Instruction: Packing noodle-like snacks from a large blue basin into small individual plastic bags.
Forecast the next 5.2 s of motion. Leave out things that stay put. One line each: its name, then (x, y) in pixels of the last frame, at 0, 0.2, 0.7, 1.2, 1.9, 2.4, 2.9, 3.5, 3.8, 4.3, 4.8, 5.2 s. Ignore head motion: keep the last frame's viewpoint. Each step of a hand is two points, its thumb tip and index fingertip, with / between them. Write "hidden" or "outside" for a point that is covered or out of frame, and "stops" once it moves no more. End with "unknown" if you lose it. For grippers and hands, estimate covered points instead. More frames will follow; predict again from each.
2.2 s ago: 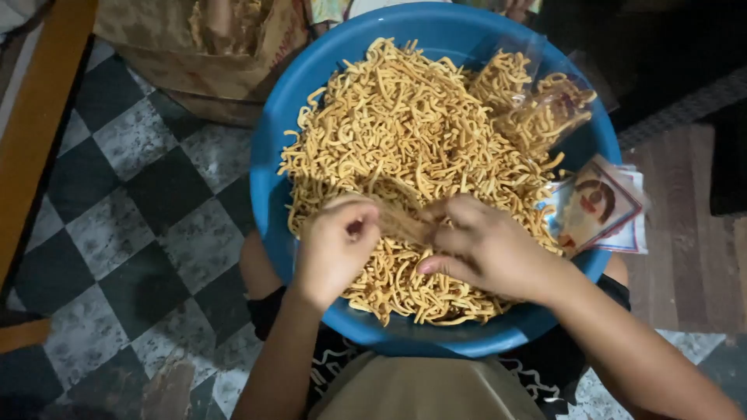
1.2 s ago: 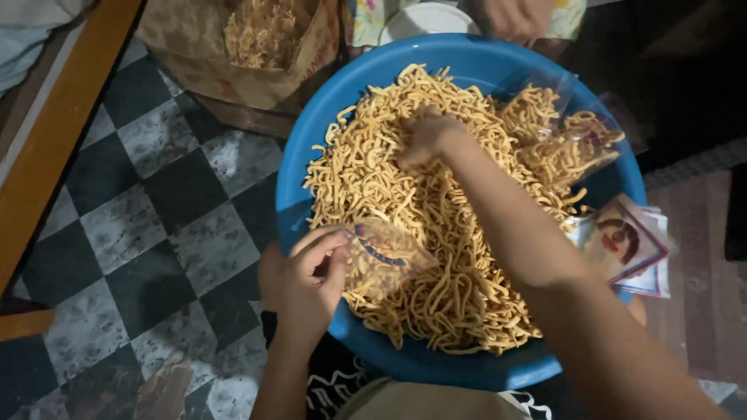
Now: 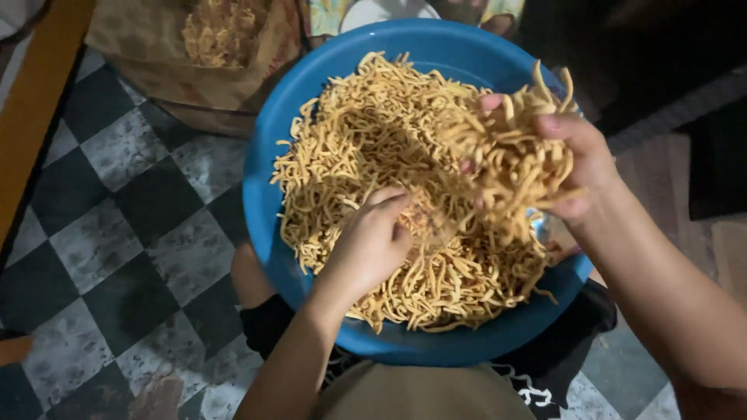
small clear plastic bag: (423, 228) (437, 216) (447, 229) (444, 230) (424, 223) (426, 218) (430, 226) (426, 232) (430, 232) (426, 233) (428, 231) (433, 226)
handful of noodle snacks: (517, 157) (498, 209) (510, 232) (489, 234) hidden hidden hidden hidden hidden hidden hidden hidden
left hand: (398, 229)/(412, 203) (422, 222)/(424, 200) (433, 239)/(435, 206) (431, 243)/(428, 196) (409, 248)/(412, 200) (410, 250)/(413, 203) (419, 250)/(422, 207) (420, 252)/(425, 204) (428, 255)/(432, 207) (412, 249)/(425, 201) (415, 231)/(425, 209) (409, 234)/(420, 211)
right hand: (540, 121)/(485, 101) (486, 188)/(481, 183) (490, 171)/(482, 219) (495, 153)/(457, 195) (504, 225)/(458, 180) (447, 215)/(440, 194) (450, 231)/(447, 221) (429, 247)/(431, 241) (433, 237)/(438, 231) (426, 256)/(425, 251) (426, 235)/(428, 228) (448, 219)/(452, 224)

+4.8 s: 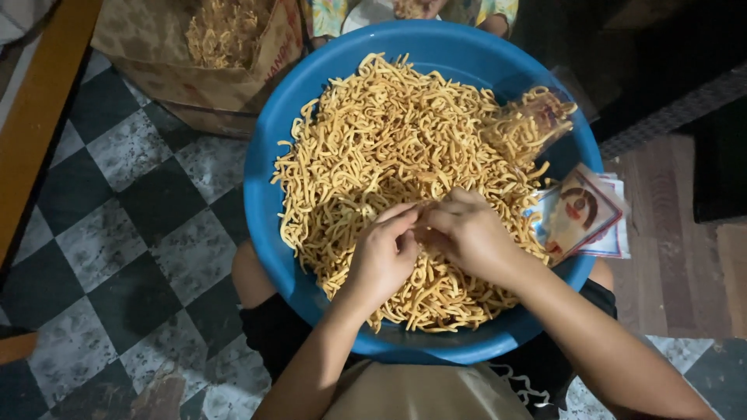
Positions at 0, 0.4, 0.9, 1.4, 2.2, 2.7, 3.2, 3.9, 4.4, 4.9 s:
small clear plastic bag: (425, 233) (429, 228) (425, 227) (413, 234) (427, 251) (391, 254) (411, 254) (500, 82) stops
left hand: (412, 234)/(422, 212) (405, 237)/(417, 214) (392, 222)/(412, 197) (405, 219)/(433, 192) (429, 270)/(446, 221) (408, 263)/(431, 208) (423, 236)/(433, 229) (383, 254)/(386, 233) (399, 256)/(399, 233) (425, 266)/(424, 247)
right hand: (422, 238)/(425, 231) (444, 222)/(449, 226) (441, 230)/(442, 227) (463, 201)/(462, 206) (465, 225)/(461, 232) (514, 244)/(503, 216) (434, 246)/(464, 255) (556, 104)/(570, 101) (605, 198)/(638, 169) (624, 184)/(618, 175)

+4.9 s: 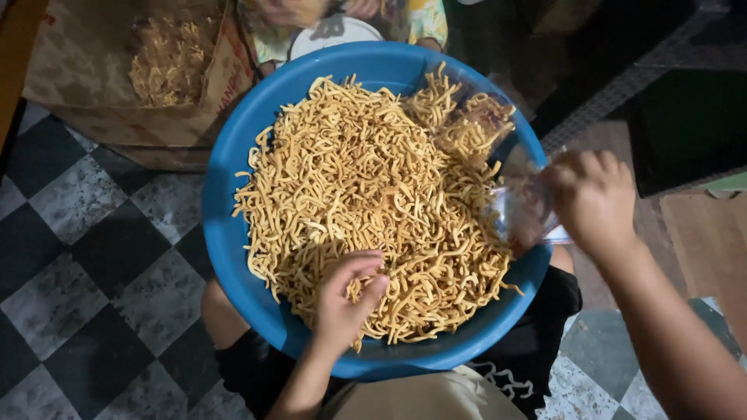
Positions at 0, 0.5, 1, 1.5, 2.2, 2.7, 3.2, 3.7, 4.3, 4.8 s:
small clear plastic bag: (528, 210) (426, 318) (374, 264) (324, 252) (328, 266) (337, 278) (335, 259) (360, 227) (404, 242) (401, 251)
handful of noodle snacks: hidden hidden hidden hidden hidden hidden hidden (475, 209) (448, 236) (428, 254)
left hand: (386, 282)/(382, 263) (410, 276)/(413, 275) (349, 260)/(342, 258) (281, 254)/(289, 244) (296, 254)/(309, 245) (299, 273)/(322, 252) (301, 279)/(312, 239) (332, 247)/(343, 206) (391, 269)/(385, 220) (396, 270)/(402, 230)
right hand: (556, 178)/(550, 170) (446, 289)/(437, 278) (412, 229)/(415, 204) (401, 307)/(380, 252) (405, 304)/(390, 270) (403, 337)/(396, 294) (430, 332)/(400, 306) (484, 187)/(469, 215) (473, 204)/(444, 212) (462, 239)/(409, 223)

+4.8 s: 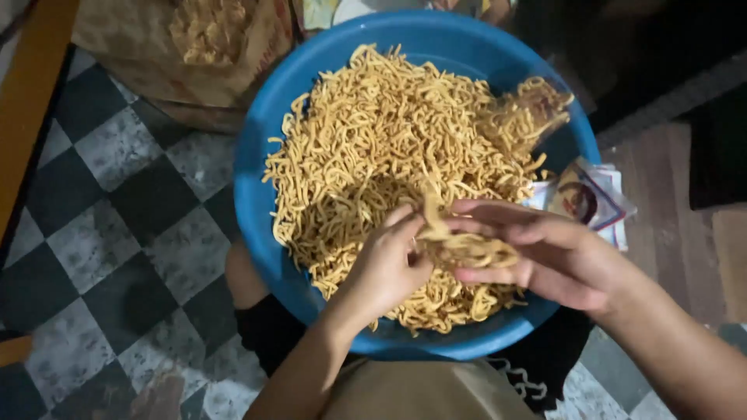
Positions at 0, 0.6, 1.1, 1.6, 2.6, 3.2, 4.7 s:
small clear plastic bag: (434, 239) (418, 234) (393, 236) (385, 228) (442, 259) (426, 253) (389, 248)
small handful of noodle snacks: hidden hidden hidden (435, 264) (481, 265) hidden hidden
left hand: (427, 258)/(439, 218) (389, 248)/(406, 205) (370, 247)/(381, 203) (365, 224)/(378, 204) (418, 278)/(421, 229) (405, 269)/(409, 225) (367, 251)/(380, 215)
right hand: (511, 236)/(451, 211) (419, 308)/(446, 268) (421, 312)/(410, 268) (439, 300)/(419, 258) (496, 233)/(454, 238) (478, 246)/(452, 208) (422, 314)/(414, 260)

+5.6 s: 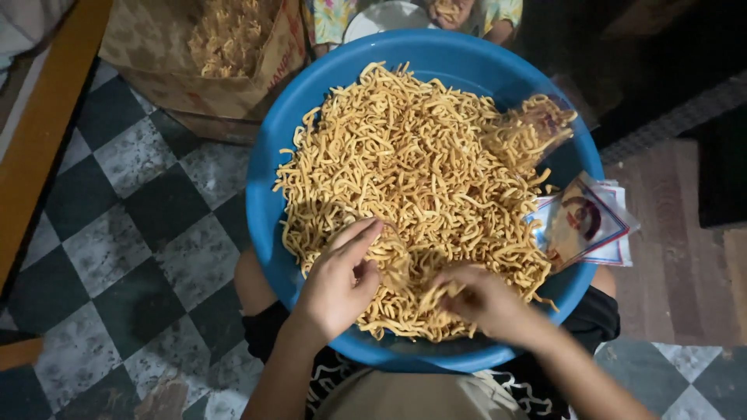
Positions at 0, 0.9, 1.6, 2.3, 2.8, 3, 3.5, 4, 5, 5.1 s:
small clear plastic bag: (391, 257) (424, 238) (428, 254) (414, 245) (413, 242) (413, 239) (425, 266) (415, 249) (489, 90) (489, 90)
pinch of noodle snacks: (441, 294) (505, 253) hidden hidden hidden hidden hidden hidden hidden hidden
left hand: (370, 269)/(379, 225) (410, 266)/(407, 218) (416, 279)/(412, 225) (381, 259)/(398, 221) (383, 222)/(361, 179) (388, 222)/(401, 218) (422, 280)/(453, 222) (421, 259)/(432, 226) (408, 256)/(421, 235) (410, 261)/(421, 233)
right hand: (445, 308)/(428, 289) (486, 261)/(481, 243) (449, 256)/(452, 251) (433, 267)/(431, 252) (431, 229)/(442, 250) (464, 211)/(448, 229) (470, 249)/(444, 238) (459, 242)/(463, 252) (593, 211)/(623, 188) (596, 215)/(611, 196)

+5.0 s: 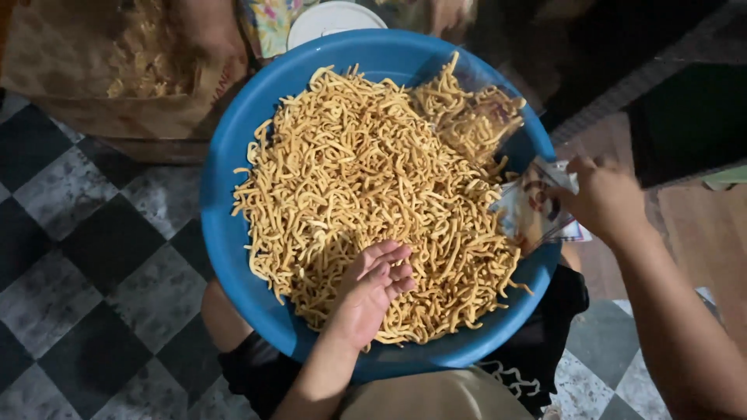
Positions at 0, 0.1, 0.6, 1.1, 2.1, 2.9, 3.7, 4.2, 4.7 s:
small clear plastic bag: (537, 204) (536, 202) (537, 205) (455, 286) (447, 325) (355, 275) (357, 281) (371, 302) (371, 309)
left hand: (385, 269)/(396, 245) (389, 273)/(395, 242) (393, 271)/(397, 244) (450, 293)/(444, 260) (408, 338)/(403, 336) (324, 282)/(346, 260) (327, 279)/(342, 272) (342, 284)/(363, 279) (348, 289)/(369, 282)
right hand: (553, 195)/(577, 170) (557, 199)/(567, 179) (554, 180)/(555, 177) (455, 287)/(463, 284) (454, 303)/(454, 299) (454, 314)/(448, 243) (468, 303)/(461, 260) (448, 314)/(453, 268) (455, 310)/(451, 267)

